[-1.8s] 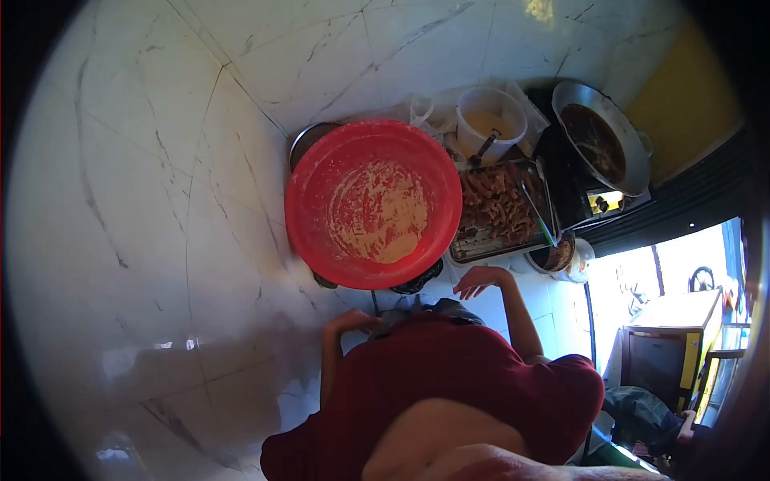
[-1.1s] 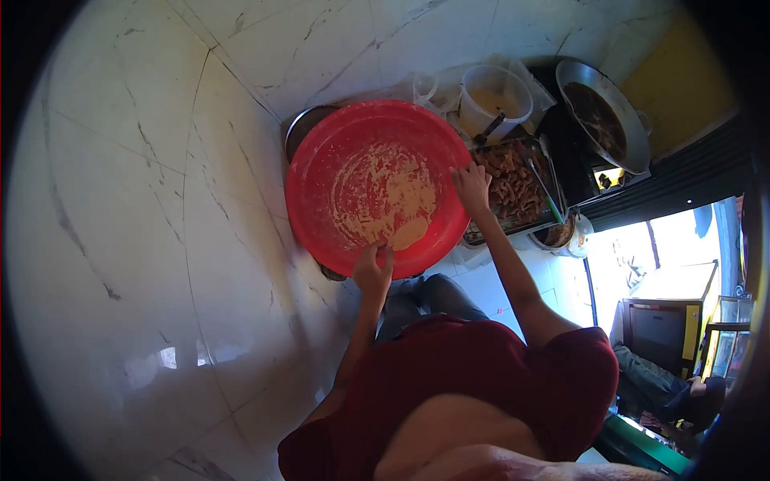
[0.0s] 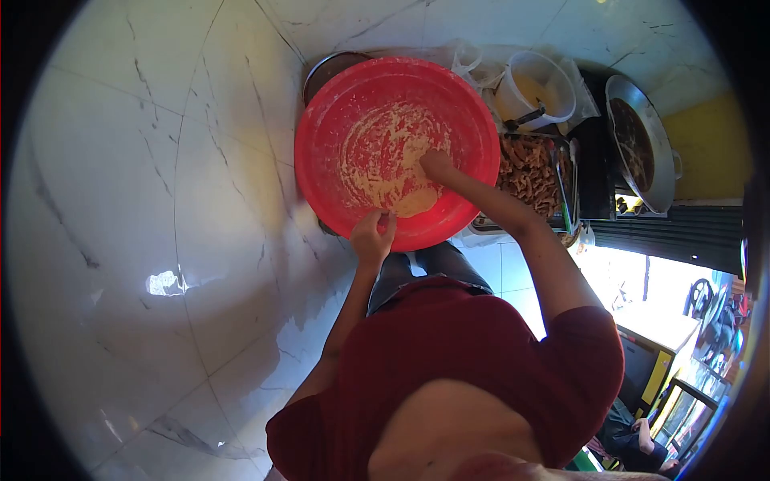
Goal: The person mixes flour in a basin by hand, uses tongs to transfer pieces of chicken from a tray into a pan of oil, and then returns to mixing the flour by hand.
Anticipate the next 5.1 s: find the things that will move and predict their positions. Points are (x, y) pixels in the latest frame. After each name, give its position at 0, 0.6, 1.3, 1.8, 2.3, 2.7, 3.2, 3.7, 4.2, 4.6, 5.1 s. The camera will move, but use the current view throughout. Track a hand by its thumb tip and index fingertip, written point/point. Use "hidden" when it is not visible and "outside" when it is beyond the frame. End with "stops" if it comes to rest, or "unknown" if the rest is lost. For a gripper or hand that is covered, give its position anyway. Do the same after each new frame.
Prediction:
small flour-coated lump: (416, 152) (409, 208) (375, 199) (363, 166) (354, 181) (404, 117) (380, 196) (395, 195) (404, 163) (395, 154) (396, 157)
left hand: (392, 213)/(387, 217) (390, 213)/(385, 216) (384, 216)/(386, 223) (386, 217)/(386, 226) (383, 217)/(386, 226) (386, 219)/(384, 227) (387, 218)/(384, 226) (380, 203)/(381, 202) (401, 164)/(397, 160) (387, 152)/(389, 149) (392, 164)/(387, 162)
right hand: (430, 175)/(428, 166) (409, 212)/(408, 213) (383, 202)/(377, 189) (364, 169)/(369, 162) (359, 186)/(355, 178) (396, 124)/(400, 120) (389, 200)/(386, 194) (405, 195)/(401, 195) (419, 163)/(416, 165) (401, 163)/(403, 165) (407, 155)/(409, 157)

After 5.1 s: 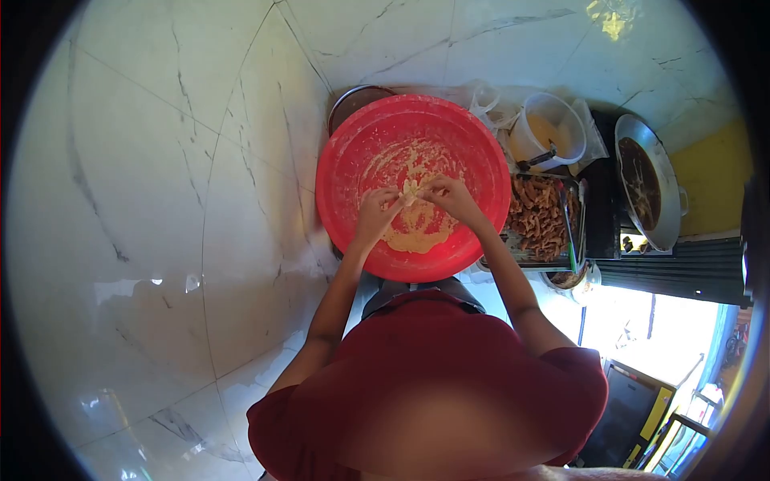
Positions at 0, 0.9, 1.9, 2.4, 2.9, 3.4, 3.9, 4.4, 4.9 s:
metal tongs with green handle: (569, 231) (569, 231) (569, 231) (569, 231) (572, 235) (558, 227) (577, 246) (611, 327) (665, 350)
left hand: (408, 200)/(404, 198) (412, 206)/(404, 201) (394, 213)/(381, 198) (384, 224)/(389, 223) (477, 229)/(468, 209) (537, 225)/(523, 195) (544, 236)/(544, 217) (568, 318)/(572, 313) (480, 300)/(470, 301)
right hand: (423, 192)/(425, 194) (408, 190)/(408, 189) (405, 181)/(408, 182) (408, 215)/(411, 204) (574, 241)/(579, 237) (570, 251)/(581, 245) (586, 274)/(603, 265) (610, 357)/(621, 356) (662, 374)/(672, 373)

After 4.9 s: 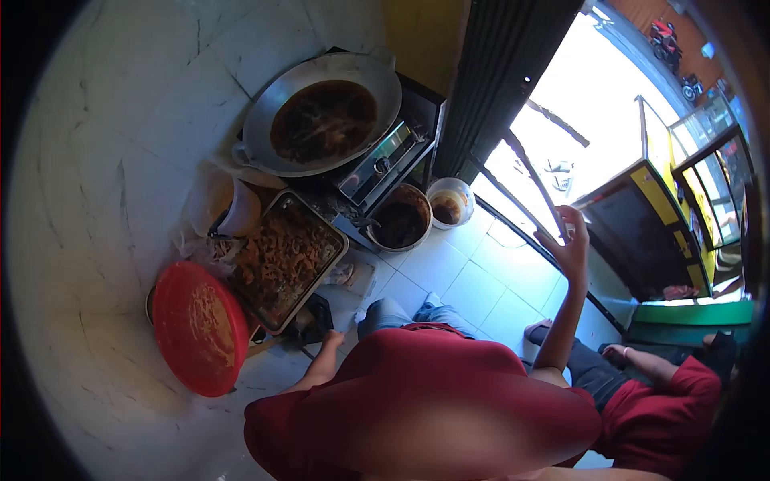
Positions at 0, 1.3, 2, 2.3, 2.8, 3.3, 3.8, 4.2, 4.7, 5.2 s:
metal tongs with green handle: (527, 192) (348, 83) (350, 81) (352, 79) (353, 79) (358, 84) (354, 74) (353, 71) (353, 78) (344, 85)
left hand: (343, 332)/(339, 338) (381, 316)/(381, 319) (395, 308)/(396, 311) (395, 312)/(397, 314) (391, 307)/(393, 311) (361, 277)/(366, 281) (402, 305)/(405, 305) (402, 298)/(405, 298) stops
right hand: (539, 233)/(559, 210) (375, 78)/(354, 68) (372, 73)/(358, 68) (376, 70)/(360, 66) (377, 69)/(361, 65) (380, 71)/(367, 68) (379, 63)/(369, 58) (376, 60)/(358, 56) (375, 69)/(356, 66) (365, 75)/(349, 72)

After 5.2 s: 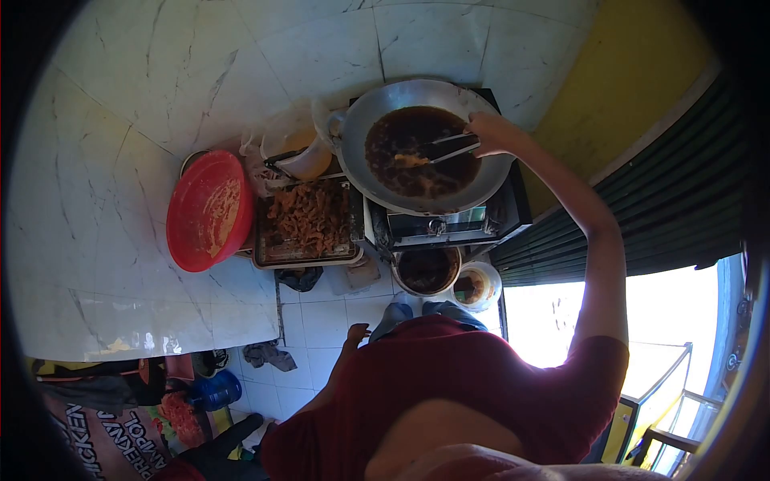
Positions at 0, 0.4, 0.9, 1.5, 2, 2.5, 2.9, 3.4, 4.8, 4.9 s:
metal tongs with green handle: (452, 147) (453, 144) (439, 153) (436, 155) (443, 153) (458, 146) (443, 165) (440, 158) (443, 152) (444, 151)
golden battered chicken piece: (410, 160) (406, 155) (399, 158) (392, 162) (404, 162) hidden hidden hidden hidden hidden
left hand: (369, 323)/(371, 326) (365, 321)/(368, 324) (367, 321)/(369, 325) (365, 324)/(367, 328) (367, 322)/(370, 327) (367, 327)/(369, 330) (366, 324)/(368, 327) (364, 320)/(368, 324) (363, 236)/(348, 224) (364, 237)/(349, 225)
right hand: (479, 151)/(469, 135) (478, 148)/(473, 135) (460, 158)/(459, 143) (464, 162)/(456, 146) (476, 159)/(466, 142) (484, 155)/(479, 138) (467, 170)/(477, 156) (462, 166)/(461, 154) (466, 160)/(466, 148) (467, 161)/(468, 149)

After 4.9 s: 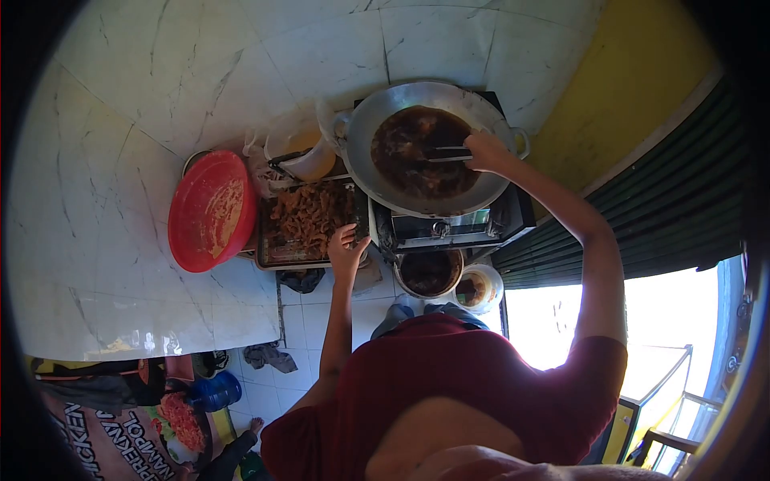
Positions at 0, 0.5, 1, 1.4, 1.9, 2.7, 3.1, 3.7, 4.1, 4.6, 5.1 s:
metal tongs with green handle: (450, 154) (466, 143) (486, 155) (458, 138) (429, 140) (453, 145) (454, 165) (450, 165) (452, 169) (459, 169) (466, 159)
golden battered chicken piece: hidden (428, 140) (451, 152) (429, 145) (403, 139) (413, 153) (412, 157) (409, 164) (412, 167) (420, 165) (424, 153)
right hand: (472, 163)/(473, 152) (492, 155)/(493, 144) (507, 168)/(510, 152) (477, 151)/(493, 138) (447, 151)/(448, 134) (472, 160)/(471, 141) (474, 175)/(483, 160) (475, 176)/(471, 162) (480, 179)/(474, 166) (483, 180)/(479, 165) (494, 173)/(487, 156)

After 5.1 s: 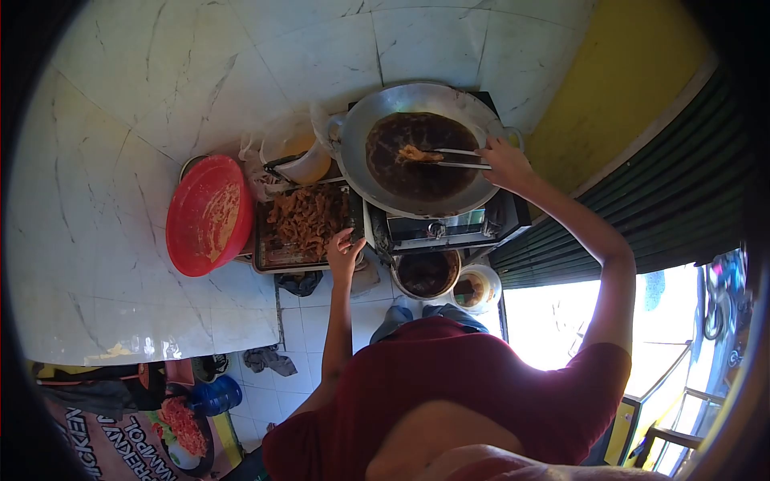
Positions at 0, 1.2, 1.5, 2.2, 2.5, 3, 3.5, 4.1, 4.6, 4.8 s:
metal tongs with green handle: (460, 159) (431, 151) (431, 152) (448, 148) (442, 154) (444, 156) (444, 157) (448, 163) (463, 139) (458, 141)
right hand: (488, 172)/(481, 155) (452, 160)/(449, 146) (456, 159)/(452, 148) (469, 157)/(467, 146) (464, 162)/(462, 151) (467, 165)/(465, 154) (465, 170)/(468, 151) (472, 173)/(467, 159) (482, 157)/(488, 135) (477, 156)/(480, 139)

